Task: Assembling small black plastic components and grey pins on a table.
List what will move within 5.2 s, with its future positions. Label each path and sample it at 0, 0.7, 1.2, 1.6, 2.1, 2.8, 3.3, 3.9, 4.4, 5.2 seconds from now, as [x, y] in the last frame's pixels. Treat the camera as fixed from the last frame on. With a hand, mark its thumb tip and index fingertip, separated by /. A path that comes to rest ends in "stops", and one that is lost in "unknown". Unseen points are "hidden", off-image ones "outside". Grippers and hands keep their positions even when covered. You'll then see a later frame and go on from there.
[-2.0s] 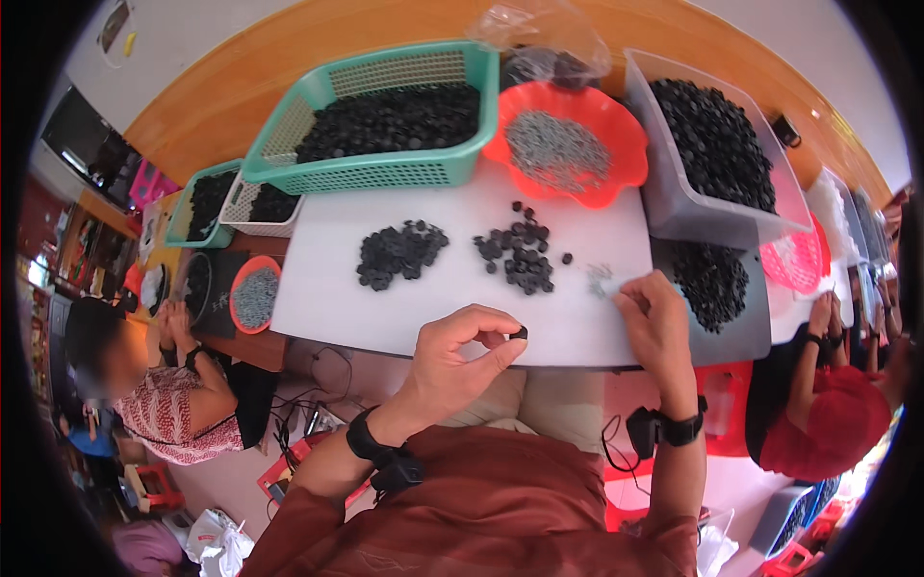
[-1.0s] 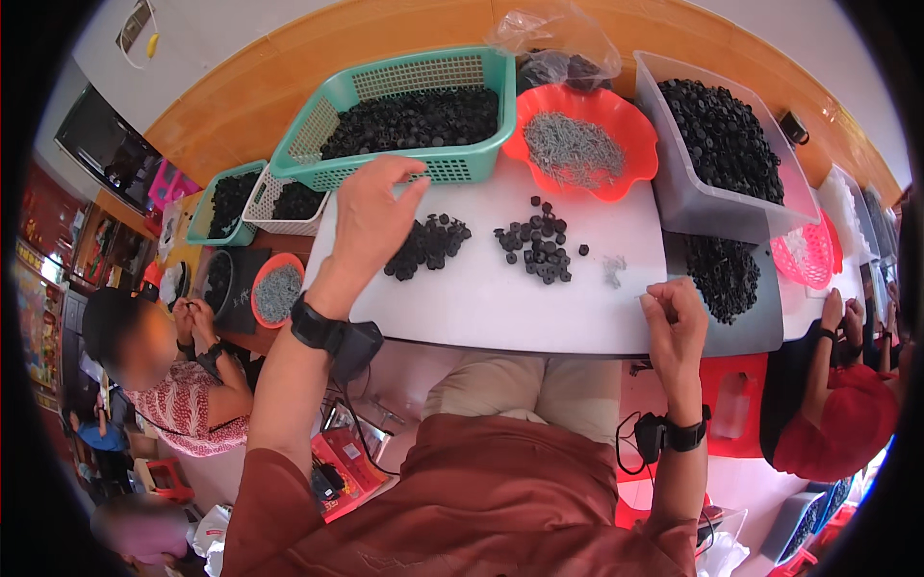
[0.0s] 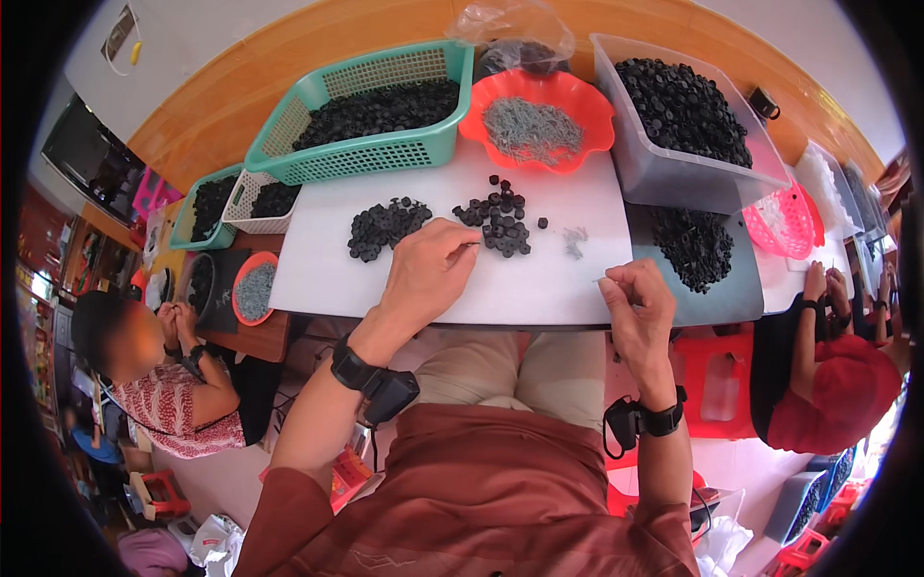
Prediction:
small black plastic cap: [478, 242] [513, 282] [540, 310] [543, 323] [544, 330] [487, 293] [465, 291] [485, 288] [501, 297] [523, 295]
small grey pin: [602, 277] [568, 296] [549, 306] hidden hidden hidden hidden hidden hidden [512, 302]
left hand: [472, 251]/[476, 237] [511, 295]/[512, 273] [536, 323]/[537, 289] [541, 335]/[541, 308] [543, 342]/[544, 316] [488, 303]/[486, 279] [465, 301]/[464, 279] [472, 292]/[480, 268] [480, 301]/[492, 280] [498, 294]/[507, 276]
right hand: [605, 284]/[611, 279] [577, 298]/[583, 290] [557, 311]/[561, 302] [560, 328]/[555, 314] [552, 344]/[550, 319] [513, 274]/[513, 249] [492, 262]/[489, 241] [506, 302]/[505, 279] [507, 311]/[506, 290] [522, 304]/[527, 284]

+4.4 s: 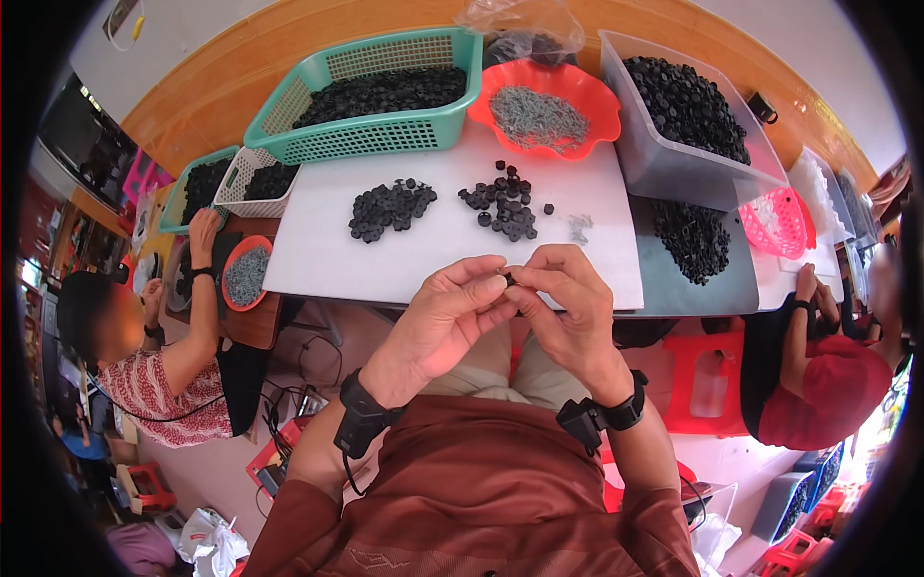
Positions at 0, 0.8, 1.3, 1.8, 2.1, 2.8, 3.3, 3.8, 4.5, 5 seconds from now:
small black plastic cap: [510, 278] [532, 277] [563, 276] [573, 277] [570, 277] [557, 278] [552, 278] [538, 280] [535, 286] [538, 288]
small grey pin: hidden [520, 284] [553, 271] [563, 273] [561, 273] [546, 275] [541, 275] [531, 277] hidden hidden
small black plastic cap: hidden hidden [483, 222] [480, 230] [487, 246] [511, 264] [513, 267] [522, 274] [529, 283] [532, 286]
left hand: [488, 283]/[501, 261] [507, 275]/[515, 258] [481, 234]/[478, 218] [478, 242]/[476, 233] [490, 259]/[488, 241] [497, 261]/[511, 246] [496, 266]/[509, 250] [501, 273]/[515, 256] [512, 280]/[525, 266] [517, 286]/[529, 273]
right hand: [515, 293]/[516, 271] [529, 286]/[537, 266] [557, 285]/[569, 266] [566, 288]/[577, 267] [565, 289]/[575, 268] [552, 290]/[561, 267] [548, 289]/[557, 267] [537, 291]/[543, 269] [536, 297]/[541, 272] [536, 300]/[547, 275]

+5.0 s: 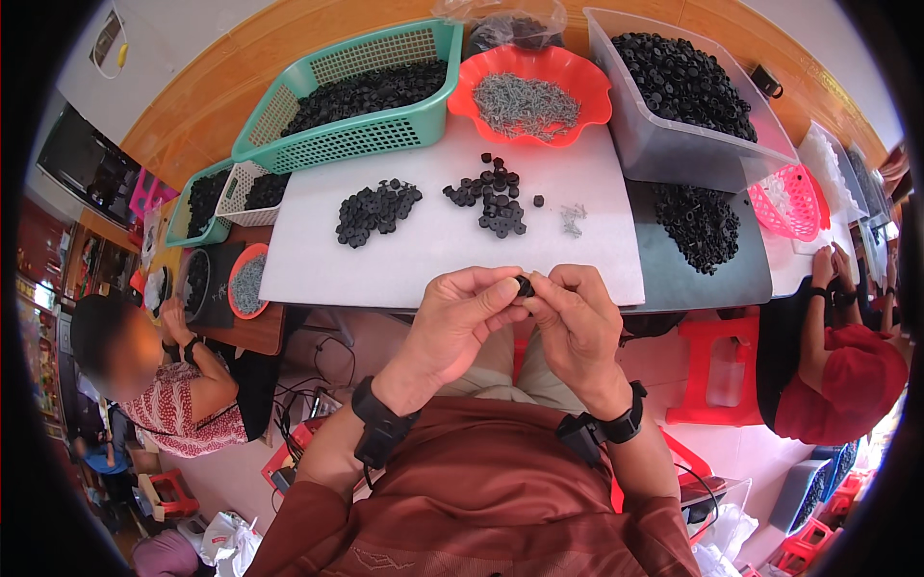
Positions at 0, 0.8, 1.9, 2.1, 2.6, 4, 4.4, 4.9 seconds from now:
small black plastic cap: [527, 287] [532, 294] [518, 296] [504, 282] [391, 188] hidden hidden hidden
small black plastic cap: [520, 286] [528, 293] [514, 294] [501, 280] [388, 189] hidden hidden hidden
small black plastic cap: [539, 201] [539, 201] [539, 201] [535, 200] [548, 209] [513, 306] [521, 313] [525, 316]
left hand: [504, 286]/[518, 271] [516, 292]/[531, 285] [506, 295]/[516, 284] [497, 286]/[502, 273] [416, 165]/[411, 151] [505, 310]/[503, 301] [513, 316]/[511, 307] [519, 318]/[519, 310]
right hand: [526, 300]/[534, 274] [536, 304]/[539, 282] [555, 270]/[560, 248] [552, 215]/[544, 196] [556, 219]/[547, 204] [595, 228]/[595, 212] [590, 218]/[589, 211] [596, 219]/[596, 214]

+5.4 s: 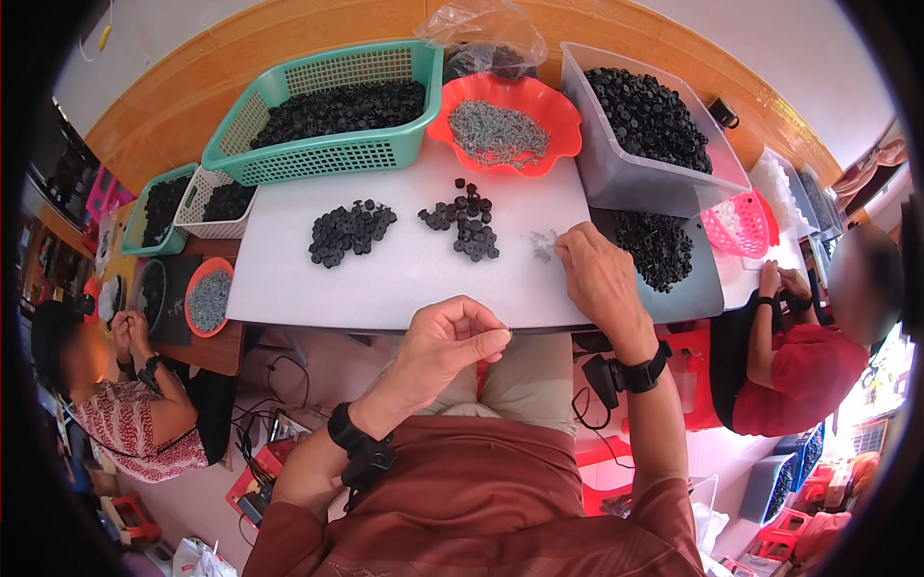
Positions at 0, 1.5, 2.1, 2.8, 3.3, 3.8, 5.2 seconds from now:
small grey pin: hidden [562, 252] [542, 300] [517, 330] hidden hidden hidden
left hand: [503, 338]/[499, 330] [515, 341]/[509, 333] [497, 324]/[497, 314] [500, 331]/[507, 322] [504, 332]/[511, 326] [504, 329]/[506, 326] [494, 313]/[502, 300]
right hand: [567, 252]/[567, 248] [578, 256]/[571, 246] [550, 304]/[545, 292] [526, 334]/[525, 322] [519, 349]/[521, 317] [515, 345]/[516, 310] [508, 330]/[516, 312]

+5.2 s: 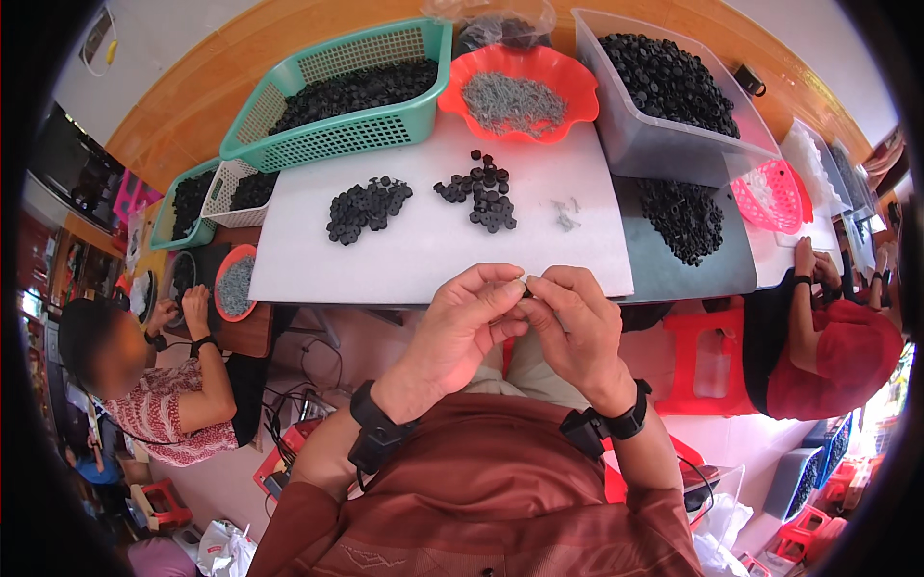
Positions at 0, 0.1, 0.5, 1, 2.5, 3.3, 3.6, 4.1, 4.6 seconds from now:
small black plastic cap: [525, 288] [526, 287] [552, 280] [557, 285] [568, 282] [553, 278] [537, 270] [529, 272] [517, 279]
small grey pin: hidden hidden [541, 272] [546, 280] [558, 279] [542, 274] [525, 267] [517, 271] [510, 276]
small black plastic cap: hidden hidden hidden [467, 213] [476, 236] [491, 257] [499, 265] stops
left hand: [509, 285]/[519, 271] [509, 284]/[519, 271] [498, 249]/[491, 229] [481, 210]/[470, 201] [482, 245]/[480, 229] [478, 258]/[481, 246] [484, 265]/[491, 252] stops
right hand: [524, 303]/[531, 284] [523, 301]/[530, 281] [547, 289]/[557, 267] [554, 293]/[563, 275] [565, 291]/[571, 275] [551, 286]/[555, 271] [534, 280]/[542, 263] [525, 283]/[536, 263] [518, 289]/[522, 266]

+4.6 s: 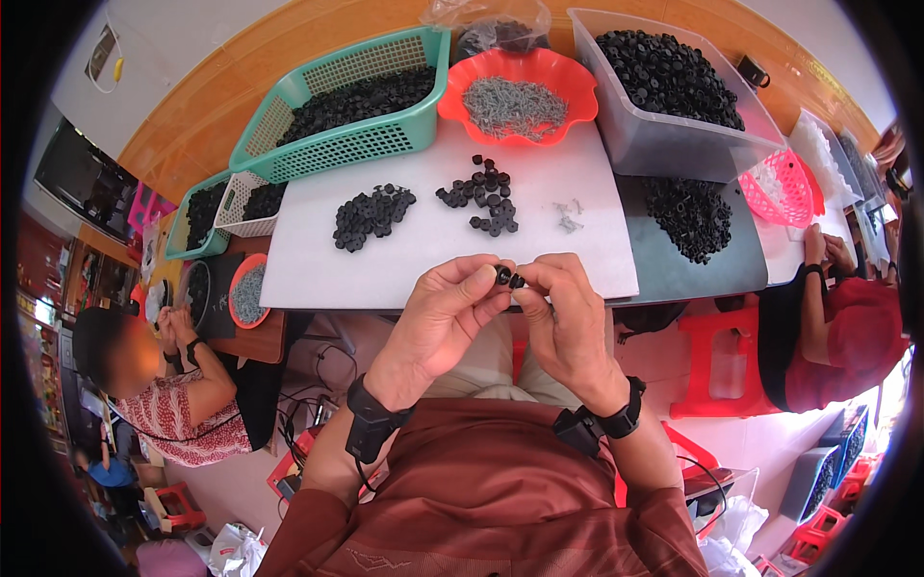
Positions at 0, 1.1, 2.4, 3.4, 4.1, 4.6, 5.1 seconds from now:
small black plastic cap: [517, 281] [522, 290] [536, 297] [517, 298] [517, 288] hidden hidden
small black plastic cap: [502, 274] [516, 287] [532, 296] [516, 295] [515, 285] hidden hidden
small grey pin: hidden hidden hidden [577, 222] [587, 235] [547, 291] [544, 290]
left hand: [482, 271]/[495, 260] [499, 289]/[514, 275] [521, 302]/[532, 290] [508, 305]/[514, 289] [511, 285]/[519, 275] [540, 287]/[546, 286] [529, 285]/[542, 287]
right hand: [519, 291]/[522, 269] [524, 300]/[527, 275] [532, 305]/[544, 296] [589, 232]/[585, 220] [594, 241]/[597, 233] [557, 296]/[561, 287] [552, 296]/[550, 282]

